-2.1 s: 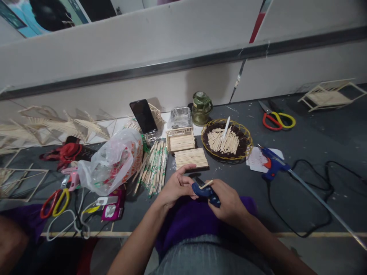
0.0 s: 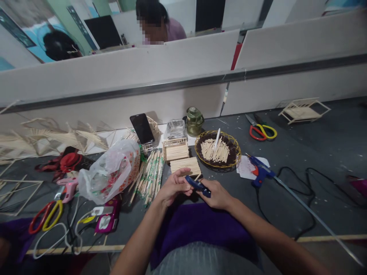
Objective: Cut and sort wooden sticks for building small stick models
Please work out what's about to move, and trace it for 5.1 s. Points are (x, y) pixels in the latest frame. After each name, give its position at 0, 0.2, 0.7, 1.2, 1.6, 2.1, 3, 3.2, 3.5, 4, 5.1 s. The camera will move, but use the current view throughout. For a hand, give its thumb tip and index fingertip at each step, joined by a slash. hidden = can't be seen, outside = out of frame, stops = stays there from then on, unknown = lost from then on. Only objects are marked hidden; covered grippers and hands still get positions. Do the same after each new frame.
blue pipe cutter pliers: (201, 189) (202, 188) (202, 186) (203, 205) stops
short wooden stick: (189, 185) (189, 184) (181, 179) (179, 180) (184, 183) (184, 182) (179, 166) stops
left hand: (191, 188)/(190, 171) (191, 187)/(190, 171) (183, 180)/(175, 172) (181, 180)/(172, 168) (184, 184)/(178, 172) (186, 184)/(177, 169) (177, 169)/(179, 158) stops
right hand: (199, 192)/(199, 191) (199, 192)/(199, 190) (200, 193)/(198, 187) (195, 195)/(193, 187) (185, 179)/(186, 183) (186, 177)/(188, 181) (201, 168)/(199, 167) (214, 150)/(212, 150) (209, 143)/(206, 143) (213, 147)/(211, 148) (210, 147)/(210, 149)

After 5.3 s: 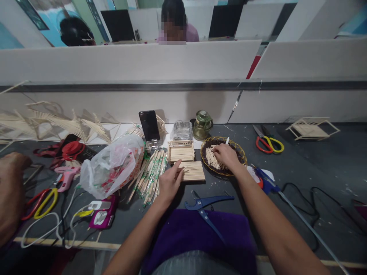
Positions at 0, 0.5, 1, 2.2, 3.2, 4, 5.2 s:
short wooden stick: (184, 170) (182, 171) (178, 171) (180, 176) (189, 180) (193, 184) (192, 186)
thin wooden stick: hidden hidden hidden (208, 152) (194, 177) (196, 181) (194, 184)
left hand: (182, 172)/(181, 161) (180, 170)/(176, 160) (178, 170)/(172, 161) (181, 174)/(175, 165) (193, 181)/(187, 169) (196, 186)/(187, 166) (195, 188)/(187, 169)
right hand: (215, 152)/(214, 154) (211, 154)/(209, 155) (208, 154)/(209, 155) (208, 154)/(208, 156) (194, 178)/(193, 172) (196, 180)/(197, 183) (210, 228)/(203, 195)

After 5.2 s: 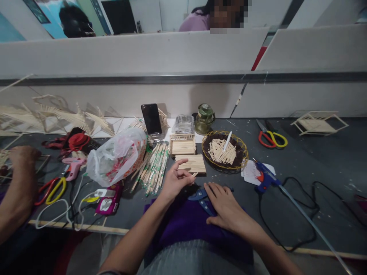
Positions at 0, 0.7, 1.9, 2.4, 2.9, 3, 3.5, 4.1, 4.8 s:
blue pipe cutter pliers: (209, 204) (211, 192) (208, 190) (210, 181) (205, 196) (202, 199) stops
short wooden stick: (192, 176) (189, 187) (196, 182) (203, 170) (189, 159) (188, 160) (188, 165) (183, 169) (186, 169)
thin wooden stick: (195, 175) (192, 186) (199, 180) (206, 169) hidden hidden hidden hidden hidden
left hand: (196, 178)/(188, 161) (193, 184)/(190, 163) (201, 183)/(198, 166) (207, 170)/(201, 158) (192, 157)/(183, 147) (191, 158)/(182, 148) (191, 168)/(182, 153) (186, 170)/(178, 157) (182, 172)/(179, 155)
right hand: (209, 217)/(204, 186) (215, 199)/(206, 181) (207, 193)/(205, 190) (208, 183)/(207, 183) (201, 199)/(203, 183) (196, 203)/(200, 185) (206, 168)/(205, 168) (221, 155)/(219, 151) (193, 168)/(193, 170)

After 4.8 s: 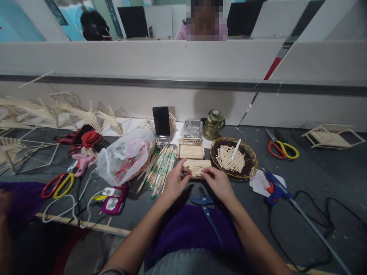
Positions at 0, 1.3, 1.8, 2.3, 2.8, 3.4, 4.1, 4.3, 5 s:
small wooden stick piece: hidden hidden hidden hidden hidden hidden (238, 165) (215, 167) (200, 170)
left hand: (190, 176)/(188, 159) (190, 171)/(190, 156) (189, 171)/(189, 156) (191, 171)/(192, 156) (190, 170)/(190, 155) (199, 185)/(186, 166) (202, 188)/(189, 168) stops
right hand: (202, 173)/(201, 175) (205, 171)/(201, 169) (204, 172)/(199, 168) (207, 172)/(203, 168) (204, 172)/(201, 168) (208, 184)/(208, 174) (238, 172)/(236, 163) (219, 174)/(215, 166) (199, 179)/(200, 169)

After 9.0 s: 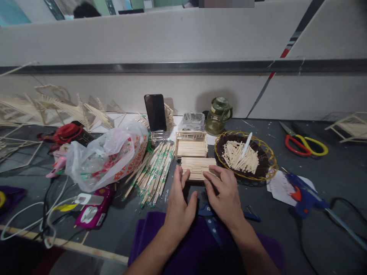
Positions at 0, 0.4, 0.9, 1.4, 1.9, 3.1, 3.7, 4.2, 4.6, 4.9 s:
small wooden stick piece: hidden hidden hidden hidden (196, 172) (194, 173) (196, 173) (204, 169) (212, 182) (213, 198)
left hand: (194, 192)/(178, 168) (194, 193)/(179, 168) (194, 193)/(179, 167) (192, 190)/(177, 166) (190, 191)/(176, 166) (190, 192)/(179, 166) (194, 183)/(184, 161) unknown
right hand: (209, 181)/(203, 173) (208, 181)/(202, 173) (207, 181)/(202, 172) (210, 177)/(205, 171) (208, 173)/(205, 170) (204, 171)/(203, 172) (205, 171)/(203, 172) (214, 169)/(210, 168) (219, 181)/(217, 187) (222, 196)/(220, 202)

